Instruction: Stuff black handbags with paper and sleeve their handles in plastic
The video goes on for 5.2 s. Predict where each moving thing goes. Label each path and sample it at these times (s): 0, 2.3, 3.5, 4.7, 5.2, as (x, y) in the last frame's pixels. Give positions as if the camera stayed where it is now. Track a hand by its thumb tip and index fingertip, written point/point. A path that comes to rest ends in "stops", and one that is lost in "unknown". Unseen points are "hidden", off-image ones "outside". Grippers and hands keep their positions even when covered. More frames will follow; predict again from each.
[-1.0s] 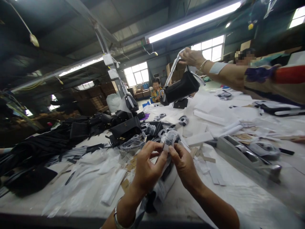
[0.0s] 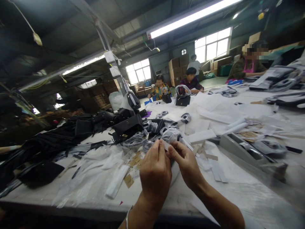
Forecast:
black handbag wrapped in white sheeting: (172, 170) hidden (166, 172) (161, 156) (156, 166)
right hand: (170, 146)/(168, 149) (235, 164)/(232, 164) (174, 152)/(172, 156) unknown

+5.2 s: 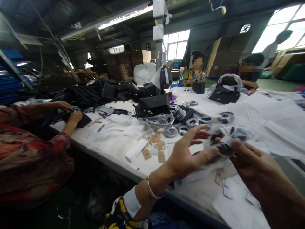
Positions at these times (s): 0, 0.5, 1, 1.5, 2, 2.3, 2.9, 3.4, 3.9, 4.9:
black handbag wrapped in white sheeting: (212, 162) (201, 168) (199, 173) (199, 173) (199, 173) (199, 173) (199, 173) (199, 173) (199, 173) (205, 167)
hang tags on a string: hidden (158, 141) (164, 121) (191, 133) (183, 146) (206, 146) (234, 153) (240, 154) (272, 164) hidden
left hand: (213, 148)/(207, 127) (162, 139)/(160, 139) (168, 109)/(164, 113) (202, 105)/(197, 110) (205, 120)/(203, 127) (218, 120)/(217, 125) (236, 137)/(224, 138) (237, 108)/(228, 114) (290, 131)/(288, 145) (205, 165)/(204, 164)
right hand: (230, 140)/(220, 138) (233, 149)/(229, 149) (235, 146)/(227, 139) (202, 140)/(191, 121) (237, 123)/(223, 110) (236, 120)/(222, 107) (267, 133)/(245, 114) (258, 164)/(265, 151) (275, 178)/(282, 137) (227, 184)/(213, 180)

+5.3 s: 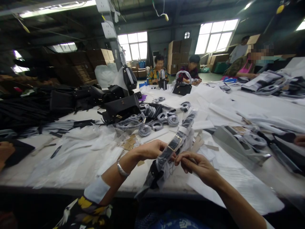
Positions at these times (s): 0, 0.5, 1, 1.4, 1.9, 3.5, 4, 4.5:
black handbag wrapped in white sheeting: (171, 154) (172, 154) (174, 152) (176, 153) (176, 153) (167, 150) (182, 133) outside
hang tags on a string: hidden hidden hidden (180, 164) (165, 159) hidden hidden hidden
left hand: (175, 163)/(175, 160) (177, 155)/(176, 159) (176, 153)/(173, 153) (150, 143)/(151, 139) (162, 162)/(160, 140) unknown
right hand: (182, 159)/(177, 164) (182, 154)/(176, 146) (181, 159)/(175, 149) (186, 171)/(180, 163) (171, 162)/(166, 150) (179, 168)/(177, 178) (203, 156)/(185, 153) outside/(289, 71)

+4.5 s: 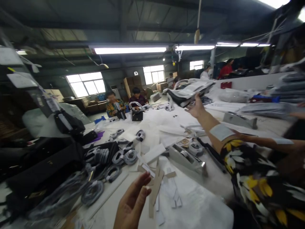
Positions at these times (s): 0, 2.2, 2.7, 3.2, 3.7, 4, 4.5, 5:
black handbag with plastic-wrapped handle: (45, 175) (107, 227) outside outside outside outside outside outside
right hand: (192, 95)/(182, 102) (127, 203)/(133, 190) outside/(141, 210) outside outside outside outside outside

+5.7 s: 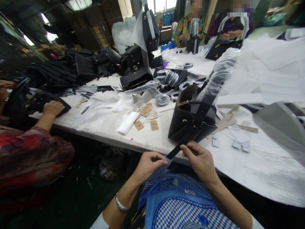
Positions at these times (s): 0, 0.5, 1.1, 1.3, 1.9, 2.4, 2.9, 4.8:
black handbag with plastic-wrapped handle: (193, 118) (192, 117) (195, 114) (195, 112) (191, 115) (190, 114) (192, 116) (196, 118)
clear plastic strap sleeve: (161, 169) (164, 165) (177, 148) (179, 143) (179, 142) (183, 137) (178, 150) (179, 136)
left hand: (168, 162)/(167, 162) (170, 156)/(170, 158) (186, 131)/(184, 135) (186, 126)/(185, 129) (180, 135)/(182, 135) (181, 140)/(186, 135) (173, 140)/(177, 137) (182, 141)/(177, 141)
right hand: (181, 146)/(183, 153) (179, 146)/(181, 153) (188, 140)/(184, 140) (186, 136)/(184, 145) (187, 128)/(186, 138) (188, 126)/(188, 140) (187, 130)/(190, 144) unknown

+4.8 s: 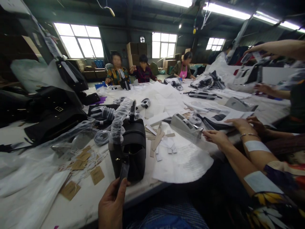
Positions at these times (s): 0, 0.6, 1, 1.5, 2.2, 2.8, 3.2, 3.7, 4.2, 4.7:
black handbag with plastic-wrapped handle: (129, 149) (126, 150) (125, 151) (125, 150) (124, 152) (126, 154) (125, 149) (125, 157) (127, 153) (132, 151)
clear plastic strap sleeve: (123, 174) (122, 180) (123, 178) (126, 179) (125, 181) (128, 177) (135, 174) hidden hidden hidden
left hand: (126, 180)/(125, 181) (126, 181)/(128, 174) (122, 184)/(127, 186) (126, 185)/(131, 189) (125, 188)/(131, 191) (128, 181)/(135, 185) (113, 186)/(119, 176) (119, 185)/(109, 172) (118, 195)/(121, 178) (48, 186)/(42, 185)

